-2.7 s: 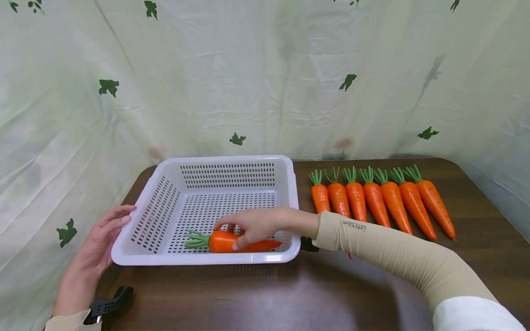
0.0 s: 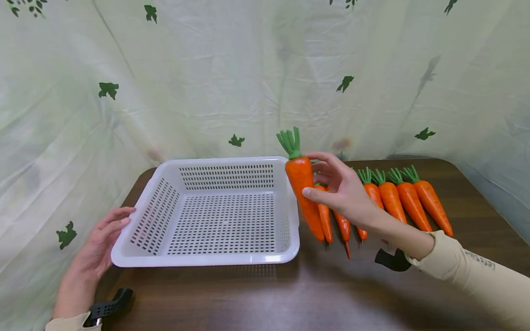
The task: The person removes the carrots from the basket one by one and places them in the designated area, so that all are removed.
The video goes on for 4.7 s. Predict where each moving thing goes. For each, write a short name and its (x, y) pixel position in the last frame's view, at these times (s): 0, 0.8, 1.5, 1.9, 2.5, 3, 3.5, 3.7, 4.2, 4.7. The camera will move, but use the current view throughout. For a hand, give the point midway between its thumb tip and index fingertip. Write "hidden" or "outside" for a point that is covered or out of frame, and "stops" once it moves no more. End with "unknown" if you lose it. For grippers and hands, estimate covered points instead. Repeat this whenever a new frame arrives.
orange toy carrot with green top: (304, 189) (365, 194) (406, 196) (427, 195) (455, 197) (459, 197) (455, 200) (451, 200) stops
right hand: (295, 174) (354, 179) (395, 181) (414, 178) (441, 181) (446, 182) (443, 188) (439, 189) (439, 189) (446, 182)

